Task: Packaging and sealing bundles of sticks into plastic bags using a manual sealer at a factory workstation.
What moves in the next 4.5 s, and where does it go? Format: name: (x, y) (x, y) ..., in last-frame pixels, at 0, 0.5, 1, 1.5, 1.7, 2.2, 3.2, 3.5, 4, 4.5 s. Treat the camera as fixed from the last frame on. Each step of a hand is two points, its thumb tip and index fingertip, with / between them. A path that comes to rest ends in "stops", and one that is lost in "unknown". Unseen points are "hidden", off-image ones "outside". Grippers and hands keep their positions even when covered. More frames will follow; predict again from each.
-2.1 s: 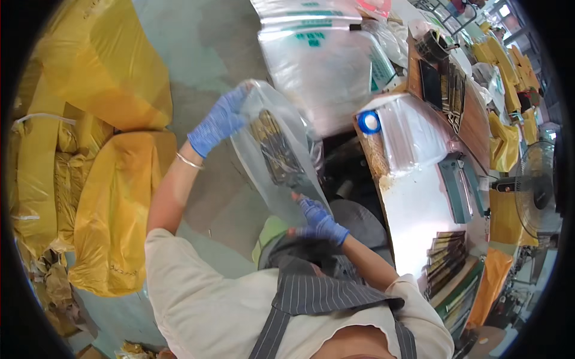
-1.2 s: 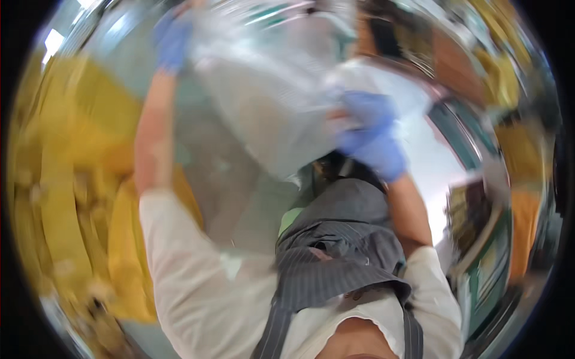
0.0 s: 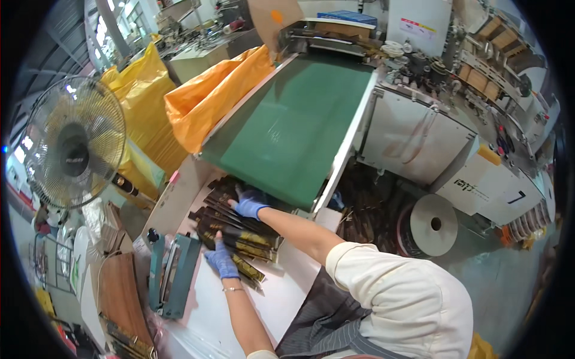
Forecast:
bundle of black-and-gold sticks: (235, 229) (228, 272) (232, 319) (308, 338) (308, 339) (307, 340) (313, 335) (317, 332) (312, 351) (300, 327)
small clear plastic bag: hidden hidden hidden hidden (209, 349) (216, 335) (221, 335) (224, 333) (224, 339) (241, 305)
left hand: (227, 222)/(221, 231) (236, 274)/(216, 262) (263, 340)/(184, 310) (265, 343)/(267, 323) (213, 355)/(208, 354) (238, 344)/(238, 345) (246, 357)/(239, 356) (231, 354)/(206, 343) outside (296, 334)/(299, 327)
right hand: (237, 194)/(246, 175) (229, 266)/(222, 256) (261, 337)/(208, 299) (258, 340)/(250, 342) (258, 338)/(257, 340) (251, 344)/(254, 344) (254, 340)/(257, 341) (255, 336)/(259, 337) outside/(225, 347) (257, 307)/(250, 297)

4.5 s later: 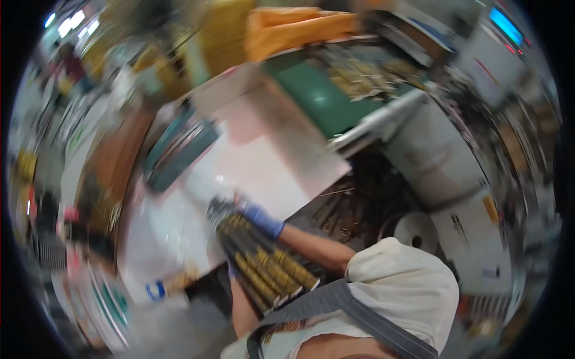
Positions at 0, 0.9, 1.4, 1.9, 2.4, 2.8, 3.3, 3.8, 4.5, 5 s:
teal manual heat sealer: (180, 151) (180, 151) (180, 151) (182, 141) (187, 149) (184, 143) (189, 135) stops
bundle of black-and-gold sticks: (261, 256) (200, 176) (187, 188) (248, 179) (218, 183) (228, 182) (220, 205) (215, 204) stops
small clear plastic bag: (220, 211) (197, 172) (184, 184) (240, 167) (214, 178) (226, 180) (219, 203) (212, 200) stops
bundle of black-and-gold sticks: hidden hidden hidden hidden (281, 121) (281, 121) (281, 121) (281, 121) (281, 121) (293, 117)
left hand: (254, 260)/(259, 255) (150, 167)/(149, 164) (158, 167)/(159, 165) (246, 167)/(234, 160) (206, 177)/(204, 176) (219, 191)/(204, 185) (195, 201)/(173, 195) (96, 191)/(96, 195) (244, 143)/(240, 126) (272, 118)/(262, 123)
right hand: (240, 207)/(237, 199) (218, 135)/(222, 128) (208, 156)/(209, 126) (198, 93)/(203, 86) (208, 98)/(206, 98) (211, 99)/(212, 95) (342, 66)/(333, 57) (464, 146)/(459, 140) (404, 65)/(411, 59) (311, 78)/(314, 70)

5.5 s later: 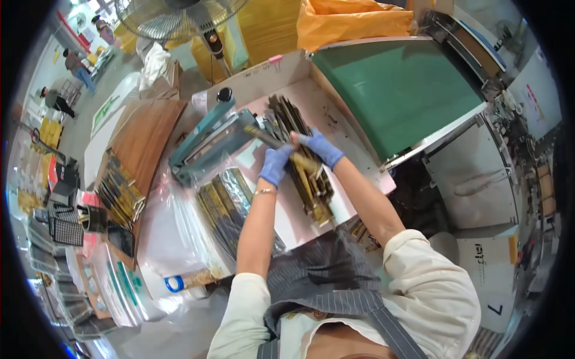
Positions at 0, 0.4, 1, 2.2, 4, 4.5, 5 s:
bundle of black-and-gold sticks: (301, 162) (321, 239) (303, 185) (299, 269) (295, 281) (322, 247) (255, 187)
small clear plastic bag: hidden hidden hidden (184, 245) (217, 231) (307, 219) (261, 215)
left hand: (298, 145)/(293, 143) (329, 251)/(305, 228) (243, 170)/(280, 152) (198, 234)/(194, 231) (249, 269)/(237, 259) (310, 272)/(323, 267) (218, 206)/(218, 192)
right hand: (293, 135)/(298, 132) (327, 244)/(326, 223) (314, 235)/(324, 136) (243, 245)/(244, 244) (235, 259)/(222, 214) (338, 245)/(336, 233) (302, 209)/(305, 196)

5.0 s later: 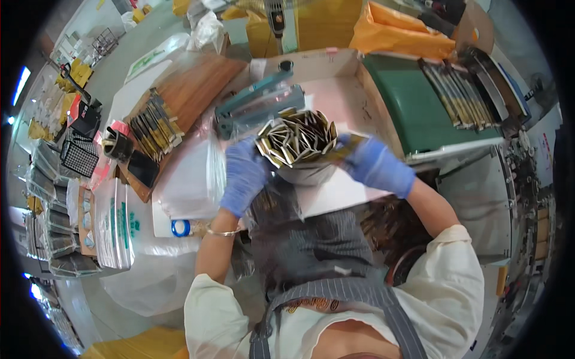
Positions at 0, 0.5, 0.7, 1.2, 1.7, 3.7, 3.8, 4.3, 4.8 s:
large translucent plastic bag: (153, 285) (153, 285) (153, 285) (153, 285) hidden (169, 278) (169, 276) (173, 273) (165, 285)
teal manual heat sealer: (260, 104) (260, 104) (260, 104) (247, 109) (250, 99) (278, 92) stops
bundle of black-and-gold sticks: (272, 199) (272, 199) (272, 199) (272, 199) hidden (168, 270) (172, 270) hidden hidden
small clear plastic bag: (272, 199) (272, 199) (272, 199) (272, 199) hidden (168, 270) (172, 270) hidden hidden
bundle of black-and-gold sticks: (298, 144) (317, 135) (314, 144) (316, 150) (268, 151) hidden hidden hidden hidden
small clear plastic bag: (304, 162) (313, 131) (314, 140) (312, 144) (267, 149) hidden hidden hidden hidden
left hand: (265, 147)/(268, 137) (277, 103)/(280, 105) (308, 140)/(299, 123) (301, 122)/(295, 120) (262, 129)/(265, 128) (119, 292)/(110, 274) (122, 291)/(113, 273) (111, 278)/(103, 271) (199, 170)/(198, 168)
right hand: (342, 161)/(345, 153) (340, 110)/(350, 95) (327, 130)/(332, 113) (272, 58)/(275, 55) (286, 73)/(284, 70) (174, 269)/(170, 252) (180, 267)/(178, 254) (203, 283)/(199, 273) (289, 191)/(288, 192)

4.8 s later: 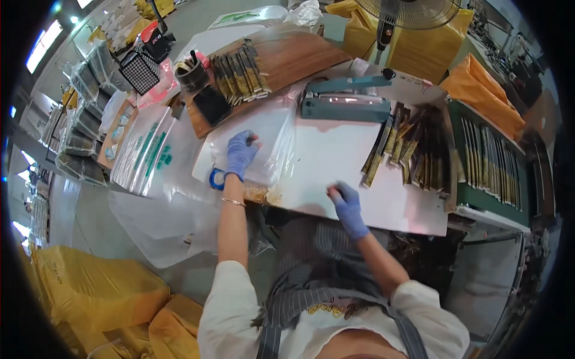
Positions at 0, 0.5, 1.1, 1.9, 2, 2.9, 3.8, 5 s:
bundle of black-and-gold sticks: (413, 148) (413, 148) (413, 148) (415, 151) (414, 154) (371, 232) (393, 163) (334, 238)
small clear plastic bag: (261, 144) (281, 140) (292, 147) (292, 147) (292, 147) (292, 147) (292, 147) (303, 160)
left hand: (260, 140)/(260, 138) (297, 158)/(294, 161) (379, 165)/(379, 151) (406, 145)/(397, 132) (407, 141)/(391, 130) (370, 239)/(364, 221) (388, 189)/(392, 145) (303, 209)/(308, 203)
right hand: (332, 189)/(330, 189) (320, 169)/(322, 170) (378, 181)/(375, 180) (437, 139)/(450, 137) (437, 138)/(450, 142) (377, 229)/(378, 219) (382, 186)/(412, 135) (325, 191)/(329, 164)

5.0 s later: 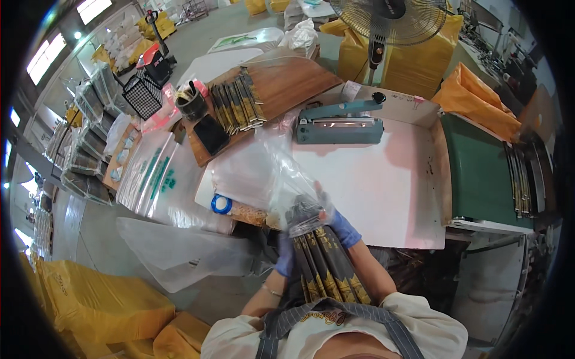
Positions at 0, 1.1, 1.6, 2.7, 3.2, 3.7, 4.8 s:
bundle of black-and-gold sticks: (323, 256) (345, 164) (357, 167) (349, 173) (336, 190) stops
small clear plastic bag: (292, 184) (342, 177) (356, 161) (348, 170) (336, 187) stops
small clear plastic bag: hidden hidden hidden hidden (261, 163) (277, 167) (284, 163)
left hand: (295, 230)/(300, 225) (314, 155)/(318, 146) (323, 114)/(328, 124) (339, 157)/(335, 153) (276, 198)/(278, 193) (291, 184)/(289, 183) (366, 190)/(368, 177)
right hand: (313, 213)/(317, 187) (390, 183)/(393, 180) (391, 145)/(405, 133) (378, 106)/(377, 106) (383, 108)/(383, 106) (298, 192)/(303, 185) (380, 201)/(384, 184)

